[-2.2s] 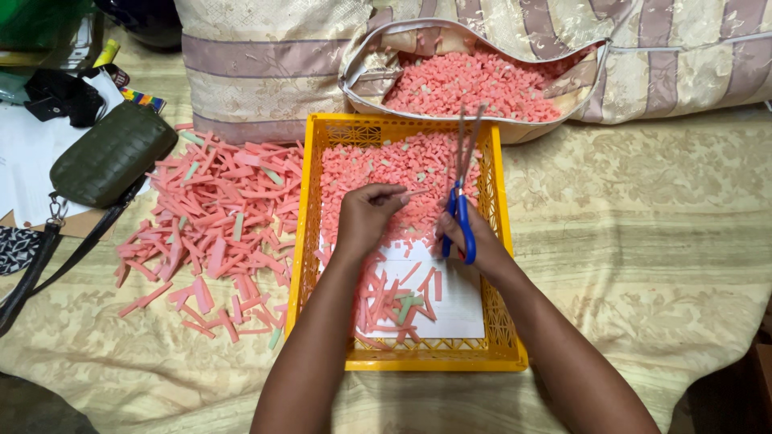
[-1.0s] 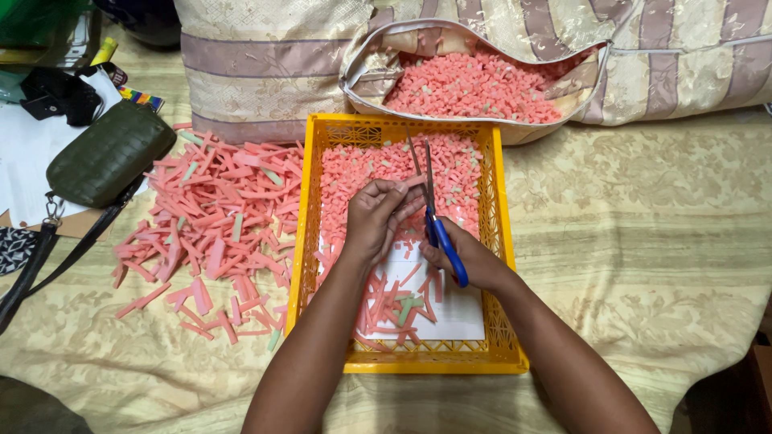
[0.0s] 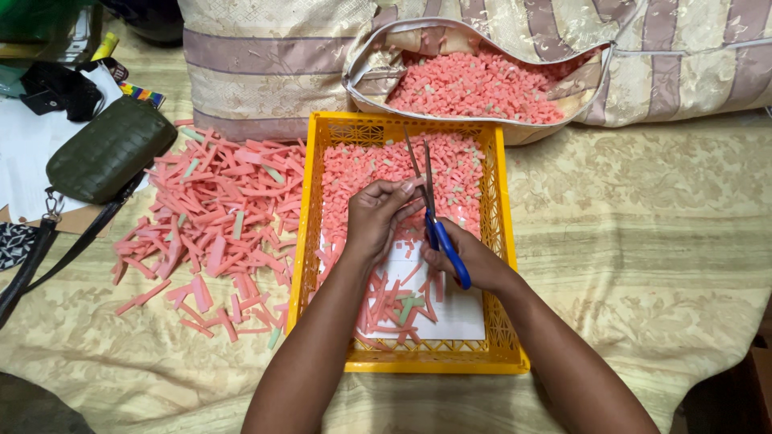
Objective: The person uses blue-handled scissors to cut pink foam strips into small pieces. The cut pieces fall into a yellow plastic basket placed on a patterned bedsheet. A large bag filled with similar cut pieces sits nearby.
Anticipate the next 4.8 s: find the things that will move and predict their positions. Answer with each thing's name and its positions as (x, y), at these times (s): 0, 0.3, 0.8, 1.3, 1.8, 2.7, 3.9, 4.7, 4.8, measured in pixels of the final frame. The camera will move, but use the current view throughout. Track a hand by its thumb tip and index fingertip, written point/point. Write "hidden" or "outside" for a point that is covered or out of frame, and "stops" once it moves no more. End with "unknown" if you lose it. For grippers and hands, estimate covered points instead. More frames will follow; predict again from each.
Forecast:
blue-handled scissors: (429, 213) (430, 214) (430, 214) (430, 215) (429, 216) (491, 183) (429, 213) stops
left hand: (405, 187)/(407, 188) (407, 189)/(411, 187) (406, 187)/(409, 186) (407, 189)/(413, 186) (411, 190)/(413, 184) (416, 272)/(411, 257) (400, 183)/(403, 181) stops
right hand: (424, 253)/(420, 234) (421, 255)/(424, 245) (423, 250)/(423, 239) (421, 253)/(422, 240) (420, 254)/(420, 238) (475, 198)/(459, 197) (422, 249)/(421, 237) (423, 251)/(426, 242) (422, 250)/(426, 243)

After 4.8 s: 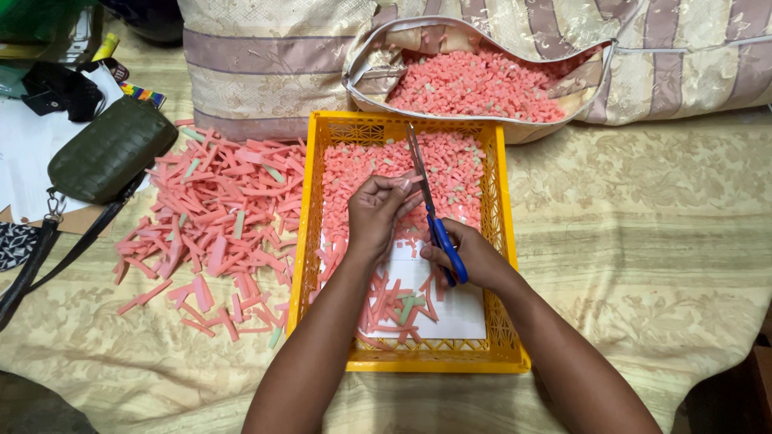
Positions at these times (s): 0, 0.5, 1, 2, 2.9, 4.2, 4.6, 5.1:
blue-handled scissors: (431, 212) (430, 213) (429, 212) (428, 212) (429, 213) (482, 182) (483, 181) (455, 198)
left hand: (403, 185)/(403, 185) (407, 186)/(404, 187) (409, 186)/(411, 184) (409, 187)/(413, 182) (411, 189)/(413, 186) (427, 292)/(427, 276) (429, 249)/(431, 247) (402, 194)/(401, 192)
right hand: (422, 249)/(426, 243) (421, 253)/(426, 244) (420, 253)/(425, 243) (422, 254)/(422, 237) (421, 255)/(424, 243) (467, 200)/(454, 196) (468, 201)/(455, 195) (441, 220)/(438, 214)

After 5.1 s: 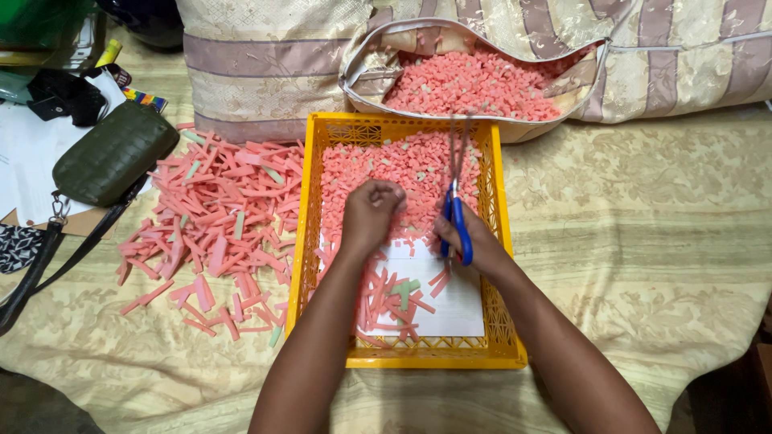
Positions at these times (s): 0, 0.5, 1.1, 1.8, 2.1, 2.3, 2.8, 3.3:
blue-handled scissors: (454, 197) (430, 208) stops
pink foam strip: (392, 193) (401, 176) (404, 176) stops
left hand: (400, 193)/(399, 191) (387, 176)/(392, 176) (390, 178)/(395, 179) (393, 179)/(396, 178) (394, 180)/(396, 180) (395, 182)/(395, 182) stops
right hand: (440, 219)/(436, 213) (424, 242)/(426, 238) stops

